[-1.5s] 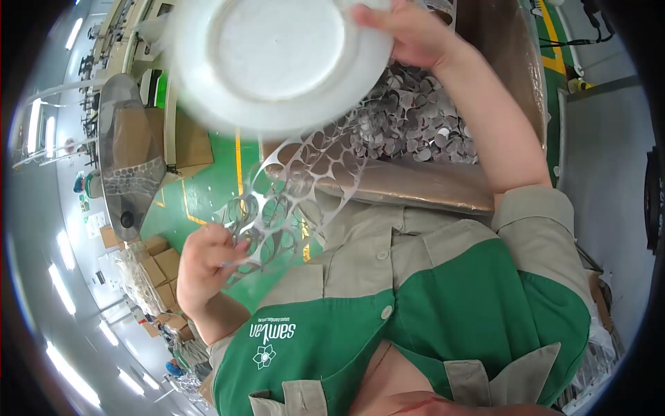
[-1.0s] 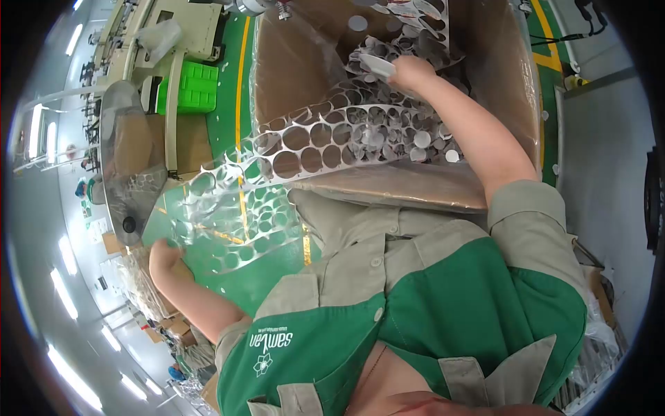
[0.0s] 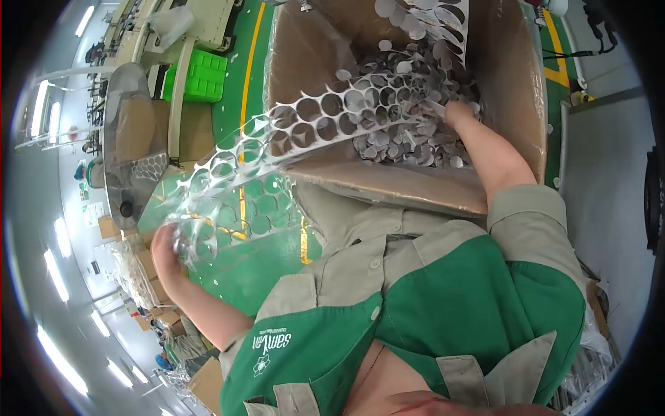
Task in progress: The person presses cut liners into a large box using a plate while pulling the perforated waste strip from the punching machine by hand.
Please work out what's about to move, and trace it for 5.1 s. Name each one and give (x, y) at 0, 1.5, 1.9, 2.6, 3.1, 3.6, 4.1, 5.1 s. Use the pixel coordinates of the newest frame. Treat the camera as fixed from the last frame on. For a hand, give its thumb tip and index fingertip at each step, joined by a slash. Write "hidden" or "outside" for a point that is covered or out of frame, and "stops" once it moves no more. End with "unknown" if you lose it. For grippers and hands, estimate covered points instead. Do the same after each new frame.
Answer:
white plate: (436, 108) (407, 111) (315, 51) (406, 99) (352, 78) (381, 61) (423, 102) (428, 97)
perforated foil waste strip: (275, 140) (322, 157) (312, 155) (310, 146) (287, 152) (302, 163) (269, 146) (293, 148)
left hand: (171, 234)/(172, 229) (284, 173)/(291, 160) (262, 187)/(263, 177) (270, 139)/(259, 101) (265, 161)/(269, 157) (236, 223)/(226, 202) (139, 248)/(133, 243) (227, 173)/(233, 163)
right hand: (444, 120)/(448, 112) (403, 99)/(407, 93) (367, 28)/(358, 30) (414, 116)/(420, 104) (406, 46)/(380, 52) (385, 57)/(388, 53) (435, 108)/(439, 104) (435, 109)/(441, 101)

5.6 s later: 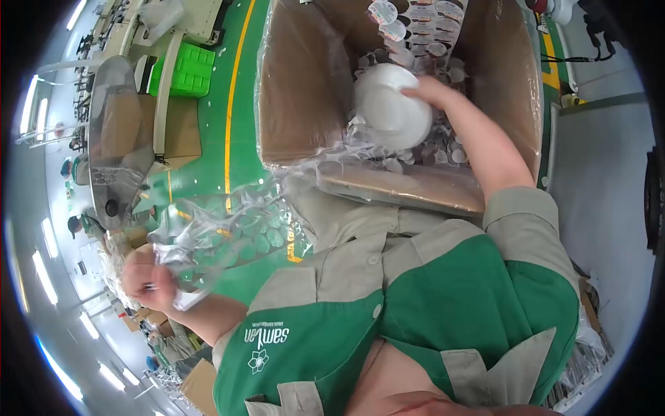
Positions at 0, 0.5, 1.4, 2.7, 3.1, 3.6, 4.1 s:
white plate: (392, 106) (376, 80) (307, 35) (421, 112) (330, 46) (400, 84) (308, 33)
perforated foil waste strip: (255, 203) (339, 148) (267, 151) (297, 149) (280, 157) (273, 160) (324, 141)
left hand: (162, 264)/(161, 275) (323, 160)/(308, 135) (207, 225)/(219, 213) (220, 193)/(221, 182) (191, 234)/(201, 226) (163, 247)/(151, 233) (305, 146)/(301, 141)
right hand: (408, 91)/(409, 86) (376, 79)/(380, 69) (377, 13)/(355, 16) (422, 105)/(422, 99) (372, 30)/(363, 27) (411, 97)/(416, 90) (399, 3)/outside

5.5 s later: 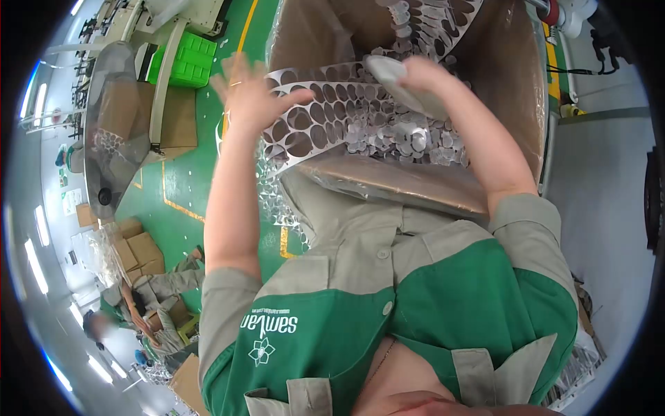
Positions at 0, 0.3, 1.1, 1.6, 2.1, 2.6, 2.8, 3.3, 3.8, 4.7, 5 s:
white plate: (401, 85) (343, 18) (335, 83) (400, 72) (316, 51) (371, 42) (355, 75) (416, 97) (344, 101) (419, 99) (397, 82)
perforated foil waste strip: (306, 125) (326, 136) (263, 186) (292, 120) (284, 192) (290, 131) (235, 213) (289, 98) (241, 180) (245, 174) (283, 114)
left hand: (297, 101)/(255, 67) (324, 154)/(315, 137) (232, 226)/(225, 209) (197, 172)/(171, 124) (268, 114)/(276, 109) (202, 125)/(221, 128) (124, 253)/(132, 233) (260, 136)/(217, 112) (193, 188)/(201, 180) (87, 291)/(74, 282) (319, 157)/(289, 127)
right hand: (401, 85)/(407, 76) outside (398, 52)/(377, 57) (403, 79)/(408, 70) (435, 20)/(402, 19) (396, 43)/(392, 38) (414, 53)/(382, 54) (424, 106)/(430, 97) (403, 71)/(385, 73) (425, 111)/(430, 105) (398, 85)/(402, 75)

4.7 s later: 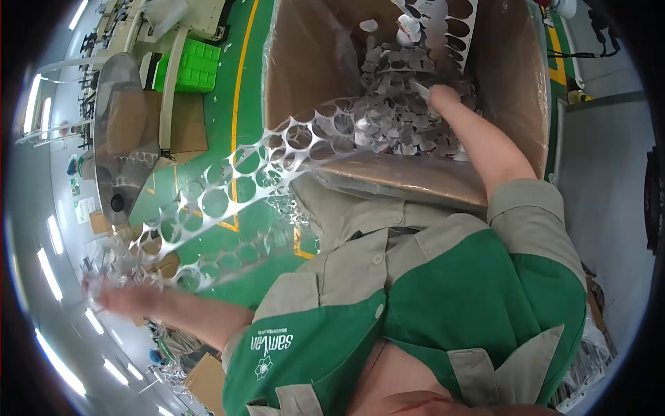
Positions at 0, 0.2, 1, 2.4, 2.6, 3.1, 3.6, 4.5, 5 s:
white plate: (422, 92) (396, 75) (433, 103) (313, 53) (419, 109) (392, 72) (430, 111) (427, 97) (278, 46)
perforated foil waste strip: (249, 175) (282, 114) (251, 167) (221, 162) (229, 177) (295, 122) (291, 148) (270, 177) (275, 199)
left hand: (98, 290)/(86, 283) (318, 154)/(288, 127) (126, 287)/(129, 281) (156, 187)/(156, 178) (87, 290)/(81, 280) (343, 146)/(326, 112) (201, 173)/(214, 177) (116, 246)/(107, 242) (256, 139)/(257, 131)
right hand: (428, 104)/(433, 97) (397, 78)/(401, 68) (442, 113)/(446, 107) (383, 19)/(360, 26) (432, 115)/(435, 110) (390, 71)/(396, 62) (431, 105)/(433, 98) (436, 108)/(443, 103) outside

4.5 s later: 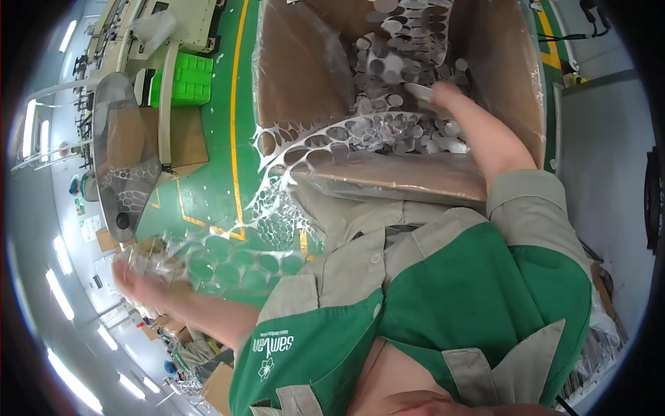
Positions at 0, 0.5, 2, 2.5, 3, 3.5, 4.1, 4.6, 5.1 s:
white plate: (420, 94) (258, 61) (332, 34) (414, 79) (403, 86) (344, 45) (383, 95) (298, 37) (416, 79)
perforated foil waste strip: (268, 187) (273, 209) (321, 136) (286, 173) (239, 226) (295, 164) (280, 145) (291, 159) (254, 164)
left hand: (123, 265)/(115, 262) (249, 153)/(249, 144) (307, 166)/(292, 156) (263, 235)/(261, 224) (144, 343)/(129, 328) (224, 188)/(195, 159) (234, 168)/(234, 160) (249, 208)/(258, 201) (169, 262)/(148, 262)
right hand: (430, 103)/(436, 98) outside (351, 24)/(348, 22) (422, 91)/(425, 85) (410, 93)/(414, 88) (353, 44)/(355, 39) (415, 81)/(410, 77) (362, 1)/outside (422, 86)/(428, 80)

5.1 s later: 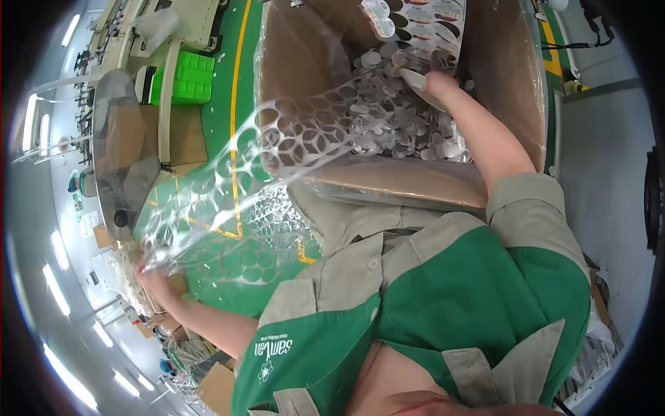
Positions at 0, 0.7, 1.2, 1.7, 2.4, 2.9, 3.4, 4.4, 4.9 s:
white plate: (418, 85) (287, 71) (392, 67) (416, 98) (243, 58) (416, 85) (397, 98) (272, 59) (373, 61)
perforated foil waste strip: (255, 166) (283, 229) (284, 156) (248, 188) (280, 210) (266, 161) (261, 229) (316, 211) (288, 174)
left hand: (168, 263)/(147, 263) (273, 141)/(280, 140) (235, 205)/(245, 187) (149, 278)/(134, 264) (219, 134)/(235, 124) (157, 230)/(201, 201) (203, 326)/(199, 337) (274, 219)/(295, 209) (229, 213)/(233, 197)
right hand: (424, 92)/(430, 86) (414, 15)/(376, 19) (389, 60)/(393, 53) (425, 107)/(428, 99) outside (411, 81)/(417, 73) (412, 109)/(413, 102) outside/(365, 9) (379, 62)/(382, 53)

